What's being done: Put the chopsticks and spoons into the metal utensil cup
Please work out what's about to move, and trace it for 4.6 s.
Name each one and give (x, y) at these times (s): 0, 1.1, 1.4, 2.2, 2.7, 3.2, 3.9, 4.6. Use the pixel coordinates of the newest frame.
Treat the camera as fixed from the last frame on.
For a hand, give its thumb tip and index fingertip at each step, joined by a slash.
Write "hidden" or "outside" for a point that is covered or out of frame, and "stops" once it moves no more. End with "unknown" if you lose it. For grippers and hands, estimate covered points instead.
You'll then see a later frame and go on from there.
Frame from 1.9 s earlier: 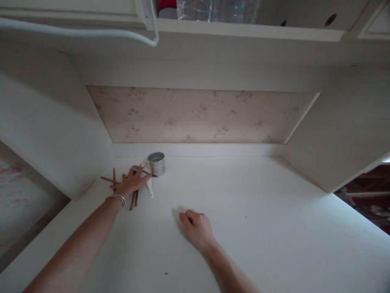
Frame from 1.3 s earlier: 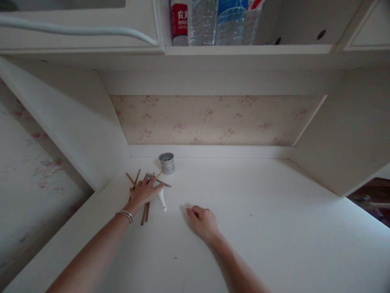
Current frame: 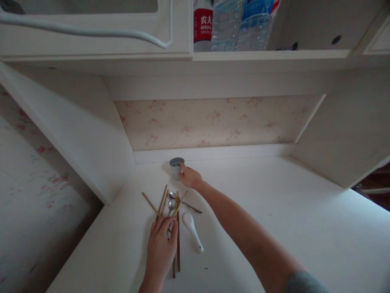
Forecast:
metal utensil cup: (177, 168) (227, 197) (226, 198) (226, 196) (224, 198) (223, 199) (223, 202) (225, 202)
light wooden chopstick: (178, 207) (179, 210) (179, 210) (179, 210) (180, 210) (179, 204) (212, 168) (221, 179)
light wooden chopstick: (152, 206) (179, 220) stops
light wooden chopstick: (175, 240) (182, 224) stops
reddish-brown wooden chopstick: (179, 236) (183, 223) stops
brown wooden chopstick: (161, 205) (173, 196) stops
brown wooden chopstick: (163, 208) (162, 232) stops
long round-bowled metal spoon: (170, 220) (176, 229) stops
left hand: (175, 223)/(177, 221) (186, 231)/(187, 229) (187, 231)/(187, 230) (175, 208)/(171, 205) (181, 213)/(176, 217) (182, 200)/(179, 204) (214, 164)/(208, 164) (224, 182)/(222, 182)
right hand: (180, 174)/(180, 165) (232, 203)/(229, 199) (244, 206)/(243, 203) (227, 212)/(236, 191) (225, 214)/(230, 195) (224, 216)/(228, 198) stops

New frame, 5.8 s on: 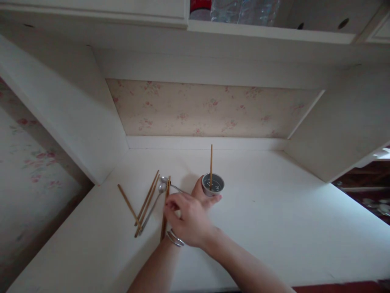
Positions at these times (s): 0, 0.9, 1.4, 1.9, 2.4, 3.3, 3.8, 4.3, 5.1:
light wooden chopstick: (129, 204) (127, 185) (234, 152) (224, 162) (215, 167) stops
left hand: (214, 190)/(211, 183) (221, 197)/(212, 179) unknown
right hand: (169, 206)/(166, 207) (128, 203)/(119, 198) (230, 156)/(223, 158) (224, 165)/(218, 167) (215, 171)/(211, 174) (215, 173)/(212, 171) (209, 196)/(215, 178) stops

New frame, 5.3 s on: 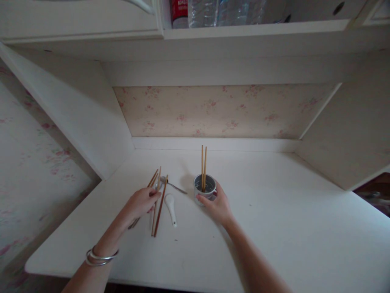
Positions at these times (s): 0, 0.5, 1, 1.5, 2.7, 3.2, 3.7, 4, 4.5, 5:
light wooden chopstick: (156, 200) (187, 154) (198, 167) stops
reddish-brown wooden chopstick: (160, 207) (160, 207) (160, 207) (160, 207) (160, 207) (159, 206) (171, 173) (212, 153) (217, 162) (208, 167)
left hand: (163, 193)/(159, 201) (193, 155)/(190, 156) (202, 172)/(202, 174) (207, 184)/(202, 173) unknown
right hand: (199, 196)/(207, 179) (199, 196)/(206, 179) (199, 196)/(206, 178) (200, 196)/(206, 178) (159, 191)/(164, 191) (158, 190)/(163, 190) (172, 163)/(173, 172) (214, 147)/(212, 153) (217, 161)/(215, 166) (209, 172)/(205, 174)

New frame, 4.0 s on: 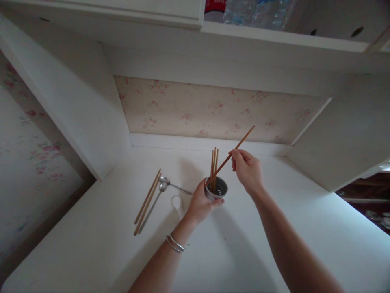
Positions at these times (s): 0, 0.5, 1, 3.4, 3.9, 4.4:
reddish-brown wooden chopstick: (230, 155) (231, 165) (221, 169) (225, 171) stops
brown wooden chopstick: (147, 196) (147, 196) (147, 196) (149, 172) (216, 157) (220, 170)
left hand: (225, 201)/(216, 180) (225, 201)/(217, 181) (225, 201)/(216, 179) (155, 169)/(150, 169) (216, 158)/(211, 160) (216, 176)/(215, 178)
right hand: (234, 150)/(228, 156) (231, 164)/(227, 168) (222, 174)/(216, 176) (214, 200)/(220, 181) stops

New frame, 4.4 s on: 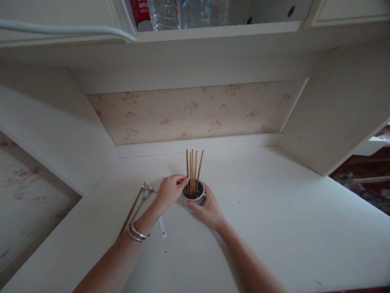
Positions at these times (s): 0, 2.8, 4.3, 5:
brown wooden chopstick: (188, 172) (176, 171) hidden hidden
brown wooden chopstick: (130, 213) (203, 168) (197, 170) (197, 170)
left hand: (188, 178)/(190, 180) (197, 204)/(191, 183) (199, 202)/(192, 182) (160, 197)/(158, 193)
right hand: (188, 203)/(195, 182) (192, 169)/(192, 171) (190, 187)/(199, 173) (184, 194)/(193, 179)

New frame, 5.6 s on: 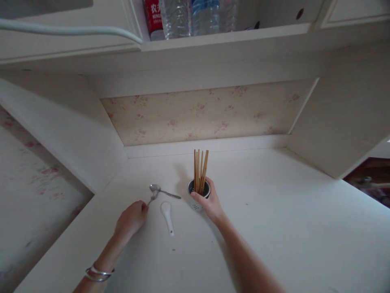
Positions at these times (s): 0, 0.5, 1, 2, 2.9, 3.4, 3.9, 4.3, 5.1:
long round-bowled metal spoon: (147, 206) (145, 190) (186, 169) (193, 180) stops
oval metal spoon: (166, 192) (166, 192) (166, 192) (166, 192) (166, 192) (157, 187) (195, 157) (204, 183) (204, 183)
left hand: (147, 207)/(146, 211) (153, 184)/(153, 178) (186, 162)/(183, 163) (203, 207)/(197, 181) unknown
right hand: (193, 194)/(202, 178) (193, 194)/(202, 178) (191, 196)/(201, 178) (197, 194)/(199, 178) (156, 199)/(159, 197) (146, 191)/(150, 185) (186, 159)/(189, 161) (203, 181)/(205, 184) (194, 201)/(202, 179)

